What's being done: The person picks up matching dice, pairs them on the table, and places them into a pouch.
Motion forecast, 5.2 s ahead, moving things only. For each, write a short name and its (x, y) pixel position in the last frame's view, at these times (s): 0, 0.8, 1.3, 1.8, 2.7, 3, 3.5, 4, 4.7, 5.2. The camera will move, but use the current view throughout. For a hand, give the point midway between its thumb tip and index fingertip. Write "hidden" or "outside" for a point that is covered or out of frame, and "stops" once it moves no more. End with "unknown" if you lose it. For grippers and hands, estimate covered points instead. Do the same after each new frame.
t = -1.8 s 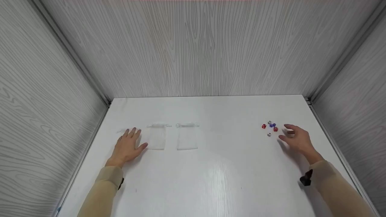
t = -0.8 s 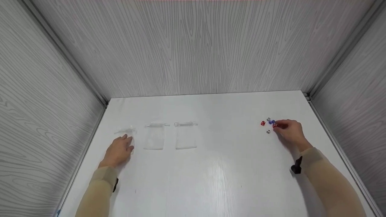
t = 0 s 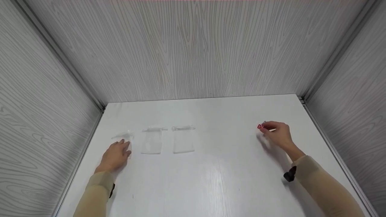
red die: (262, 127) (225, 148) (221, 154) stops
red die: (259, 127) (259, 127) (259, 127) (259, 127) (259, 127) (259, 127) (260, 126) (260, 126) (235, 139) (227, 151)
right hand: (258, 124) (221, 146) (218, 153) (222, 146) (253, 123) (256, 123) (257, 123) (256, 123) (231, 136) (223, 149)

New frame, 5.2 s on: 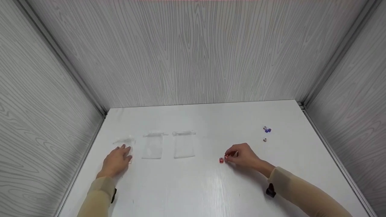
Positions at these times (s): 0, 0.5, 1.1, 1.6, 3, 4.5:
sheer white drawstring pouch: (124, 148) (124, 148) (124, 148) (125, 138) (187, 129) (205, 132)
left hand: (128, 149) (127, 148) (126, 147) (123, 135) (184, 130) (190, 122)
right hand: (223, 154) (223, 157) (222, 156) (221, 145) (193, 123) (211, 119)

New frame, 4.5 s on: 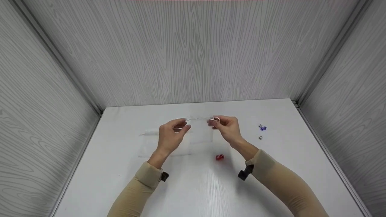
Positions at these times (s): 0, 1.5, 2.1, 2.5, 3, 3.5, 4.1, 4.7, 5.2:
sheer white drawstring pouch: (201, 130) (207, 133) (206, 135) (206, 136) (206, 139) (207, 138) (208, 138) (207, 138) (203, 137)
left hand: (186, 120) (196, 125) (199, 127) (198, 128) (196, 128) (199, 126) (204, 126) (202, 126) (194, 128)
right hand: (207, 117) (213, 121) (213, 123) (213, 125) (214, 124) (210, 126) (209, 126) (209, 129) (216, 133)

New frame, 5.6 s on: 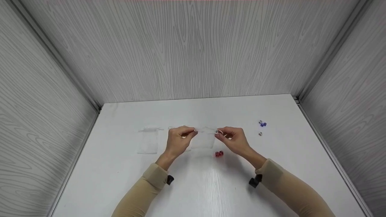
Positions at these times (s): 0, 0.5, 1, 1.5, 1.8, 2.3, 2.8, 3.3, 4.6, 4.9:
red die: (221, 153) (221, 153) (221, 153) (221, 153) (221, 153) (222, 153) (223, 150) (215, 133) (189, 147) (188, 145)
sheer white drawstring pouch: (204, 137) (205, 139) (204, 138) (198, 137) (197, 136) (196, 136) (196, 136) (197, 136) (195, 138) (194, 136)
left hand: (195, 128) (200, 132) (199, 133) (189, 132) (187, 131) stops
right hand: (214, 131) (207, 130) (209, 130) (216, 137) (219, 146) (218, 150) (219, 148) (211, 131) (209, 124) (213, 128)

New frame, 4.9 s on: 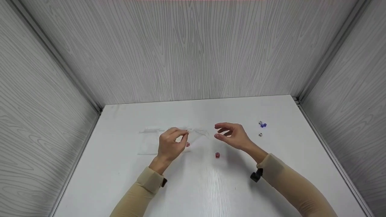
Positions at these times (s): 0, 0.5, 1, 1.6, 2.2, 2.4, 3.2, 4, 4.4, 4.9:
red die: (217, 155) (217, 155) (217, 155) (217, 155) (217, 152) (217, 146) (205, 127) (195, 144) (202, 145) (208, 144)
red die: (188, 145) (187, 144) (188, 143) (188, 143) (188, 144) (188, 144) (190, 145) (193, 146) (200, 148) (209, 147)
sheer white drawstring pouch: (194, 137) (192, 136) (193, 135) (193, 135) (193, 135) (193, 135) (195, 136) (197, 137) (199, 138) (203, 140)
left hand: (186, 130) (184, 130) (185, 129) (185, 129) (185, 129) (185, 129) (187, 129) (189, 127) (189, 127) (195, 130)
right hand: (212, 128) (214, 142) (215, 149) (214, 151) (214, 150) (213, 143) (203, 125) (202, 131) (206, 131) (208, 131)

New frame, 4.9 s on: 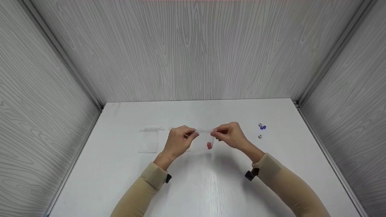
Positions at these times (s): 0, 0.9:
red die: (209, 147) (198, 144)
left hand: (196, 130) (175, 125)

